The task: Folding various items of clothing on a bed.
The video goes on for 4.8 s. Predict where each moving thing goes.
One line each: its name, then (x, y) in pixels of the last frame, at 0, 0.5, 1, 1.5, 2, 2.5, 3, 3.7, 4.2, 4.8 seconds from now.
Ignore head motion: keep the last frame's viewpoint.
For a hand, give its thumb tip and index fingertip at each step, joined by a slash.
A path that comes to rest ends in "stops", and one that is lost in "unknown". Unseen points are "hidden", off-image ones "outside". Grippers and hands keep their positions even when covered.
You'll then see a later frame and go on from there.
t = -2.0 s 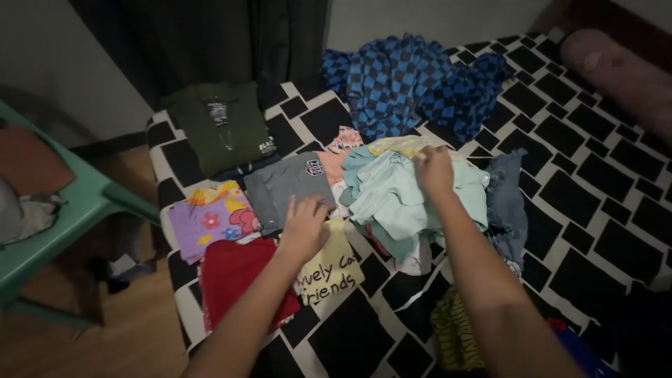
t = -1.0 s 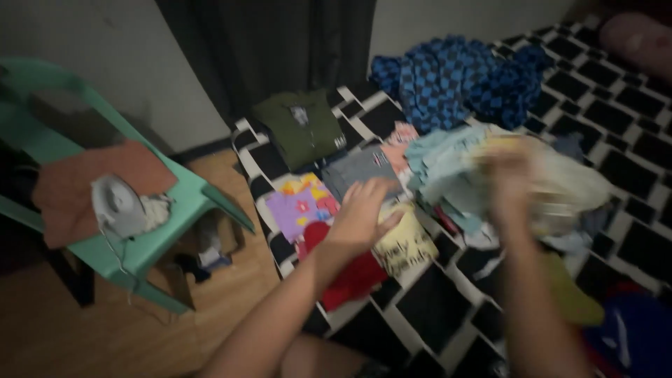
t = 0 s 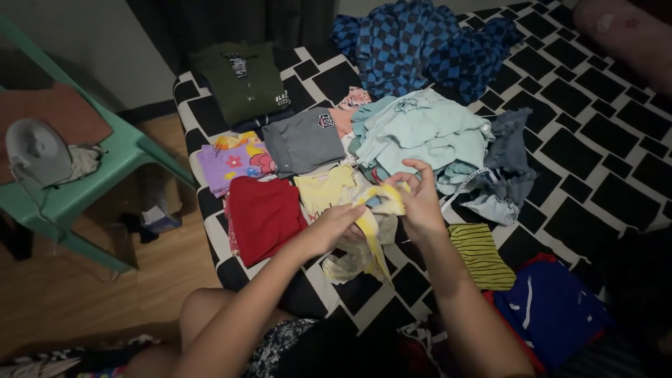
yellow cartoon-print shirt: (368, 229) (354, 237) (359, 245) (368, 239) (317, 247) (303, 235) (347, 220) (368, 209) (349, 215) (376, 195)
left hand: (360, 209)/(366, 224) (327, 201)/(319, 199) (346, 229)/(343, 235) (294, 246)/(292, 236) (358, 226)/(361, 220) (335, 223)/(339, 212) (295, 175)/(290, 175) (301, 232)/(315, 220) (330, 184)/(348, 184) (314, 190)/(307, 194)
right hand: (389, 185)/(404, 163) (378, 239)/(382, 241) (370, 234)/(365, 233) (430, 205)/(422, 199) (304, 369)/(297, 362) (334, 242)/(334, 227) (395, 194)/(379, 196) (406, 206)/(388, 198) (371, 229)/(343, 217) (452, 201)/(428, 178)

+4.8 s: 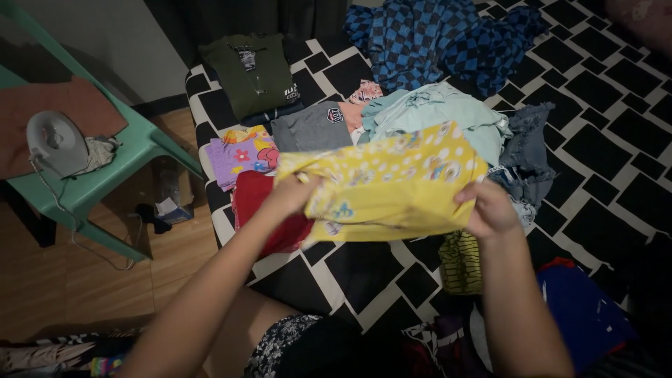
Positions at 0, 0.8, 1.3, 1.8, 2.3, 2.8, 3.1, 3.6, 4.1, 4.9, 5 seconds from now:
yellow cartoon-print shirt: (383, 186) (360, 189) (355, 242) (383, 241) (382, 211) (380, 224) (363, 244) (322, 209) (354, 226) (351, 252) (352, 249)
pile of mint and mixed clothes: (441, 118) (441, 118) (441, 118) (441, 118) (441, 118) (441, 118) (441, 118) (441, 118) (441, 118) (449, 125) (463, 123)
left hand: (320, 181)/(313, 185) (282, 164)/(288, 162) (294, 234)/(289, 233) (348, 225)/(356, 240) (274, 181)/(292, 178) (315, 200)/(345, 198) (270, 188)/(303, 162) (266, 161)/(291, 154) (270, 163)/(292, 162) (307, 198)/(321, 202) (308, 194)/(323, 197)
right hand: (462, 192)/(437, 168) (401, 199)/(395, 187) (416, 218)/(393, 209) (454, 200)/(403, 203) (490, 186)/(465, 176) (475, 175)/(451, 165) (436, 196)/(417, 190) (478, 188)/(453, 176) (485, 212)/(472, 206) (433, 147)/(448, 143) (456, 144)/(472, 136)

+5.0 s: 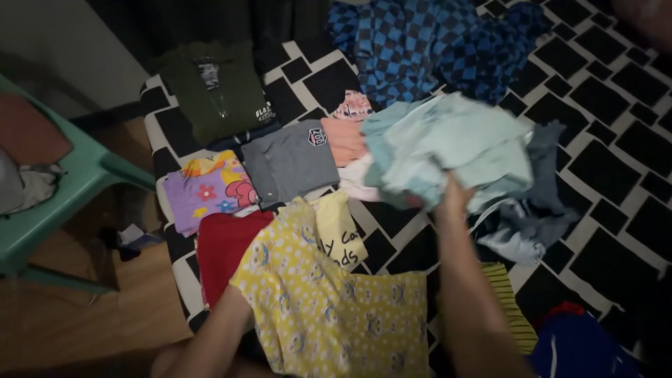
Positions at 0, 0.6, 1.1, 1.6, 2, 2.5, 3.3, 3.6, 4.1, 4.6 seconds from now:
yellow cartoon-print shirt: (331, 302) (339, 295) (327, 300) (336, 305) (339, 285) (345, 300) (370, 316) stops
pile of mint and mixed clothes: (454, 152) (611, 173) (526, 189) stops
folded olive striped garment: (502, 307) (502, 307) (475, 310) (422, 216) (365, 121) (363, 131) (363, 131) (363, 131) (367, 132) (244, 258)
left hand: (280, 238)/(296, 240) (316, 195)/(335, 192) (282, 240)/(307, 245) (271, 245)/(301, 244) (266, 247)/(294, 241) (264, 241)/(292, 234) (247, 277)/(250, 276) (210, 254)/(176, 259) (212, 246)/(217, 258) (203, 257)/(215, 245)
right hand: (445, 167)/(462, 157) (587, 189)/(618, 193) (476, 290)/(477, 287) (436, 195)/(425, 194) (375, 136)/(374, 130) (391, 221)/(391, 214) (352, 240)/(350, 226) (356, 162)/(356, 155) (362, 128)/(365, 115) (267, 239)/(261, 242)

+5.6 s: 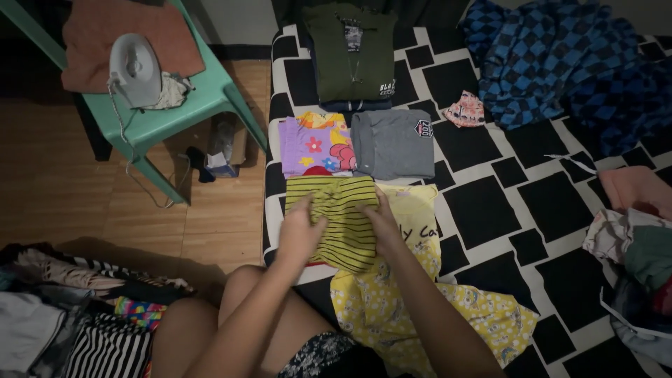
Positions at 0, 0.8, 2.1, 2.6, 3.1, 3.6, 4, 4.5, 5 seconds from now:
folded olive striped garment: (334, 218) (335, 219) (499, 142) (501, 117) (481, 137) (486, 131) (483, 132) (469, 149) (469, 149)
folded red clothes bundle: (317, 173) (321, 173) (479, 169) (482, 150) (463, 167) (451, 159) stops
folded purple floral clothes bundle: (318, 145) (318, 145) (318, 145) (318, 145) (318, 145) (318, 145) (318, 145) (311, 151) (433, 158)
left hand: (324, 218)/(309, 192) (316, 204)/(303, 189) (378, 165)/(373, 168) (394, 204)/(374, 190) (392, 199)/(370, 187) (393, 203)/(370, 185) (383, 198)/(365, 184) (306, 152)/(308, 153) (414, 139)/(413, 135)
right hand: (358, 207)/(368, 186) (355, 215)/(354, 212) (489, 164)/(488, 153) (502, 140)/(500, 129) (477, 158)/(473, 149) (459, 126)/(479, 103) (455, 125)/(488, 109) (354, 165)/(361, 155) (455, 157)/(445, 157)

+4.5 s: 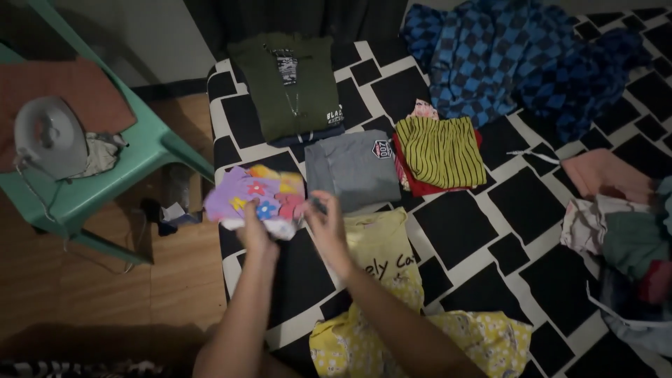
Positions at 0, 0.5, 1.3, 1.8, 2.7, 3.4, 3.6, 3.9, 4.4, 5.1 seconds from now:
yellow cartoon-print shirt: (412, 338) (412, 338) (412, 338) (412, 338) (412, 338) (396, 321) (382, 271) (387, 262) (381, 268) (378, 276)
folded purple floral clothes bundle: (257, 200) (390, 190) (448, 129) (444, 134) stops
folded pale yellow shirt with lettering: (380, 252) (380, 252) (380, 252) (366, 238) (251, 170) (253, 196) stops
left hand: (254, 200)/(259, 197) (364, 178)/(365, 168) (356, 237)/(326, 207) (348, 234)/(351, 230) (279, 214)/(267, 201) (338, 238)/(336, 232) (307, 172)/(297, 152) (344, 285)/(330, 269) (325, 292)/(319, 287) (315, 316)/(319, 301)
right hand: (306, 209)/(315, 193) (417, 182)/(408, 179) (471, 131)/(497, 105) (381, 257)/(389, 259) (330, 221)/(334, 202) (502, 304)/(509, 294) (480, 222)/(493, 206) (465, 272)/(486, 274) (445, 361)/(449, 363) (481, 365)/(486, 356)

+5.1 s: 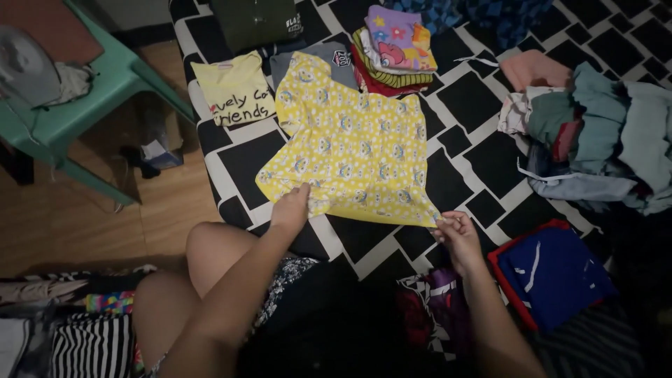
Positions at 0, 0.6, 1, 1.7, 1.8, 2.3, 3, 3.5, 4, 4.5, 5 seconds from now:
yellow cartoon-print shirt: (352, 152) (355, 153) (352, 153) (371, 107) (400, 89) (373, 193) (403, 113) (389, 192) (389, 174) (376, 161) (388, 105)
left hand: (303, 204)/(305, 191) (254, 201)/(250, 207) (228, 203)/(229, 201) (199, 45)/outside (217, 70)/(232, 28) (251, 257)/(270, 259) (258, 81)/(262, 83) (294, 260)/(301, 260) (331, 227)/(311, 223) (278, 157)/(281, 161) (297, 70)/(276, 62)
right hand: (442, 223)/(446, 216) (443, 231)/(445, 224) (458, 222)/(457, 210) (533, 111)/(539, 93) (551, 128)/(570, 92) (484, 266)/(461, 251) (544, 144)/(533, 114) (480, 265)/(476, 256) (449, 206)/(446, 211) (471, 190)/(470, 191) (497, 87)/(518, 73)

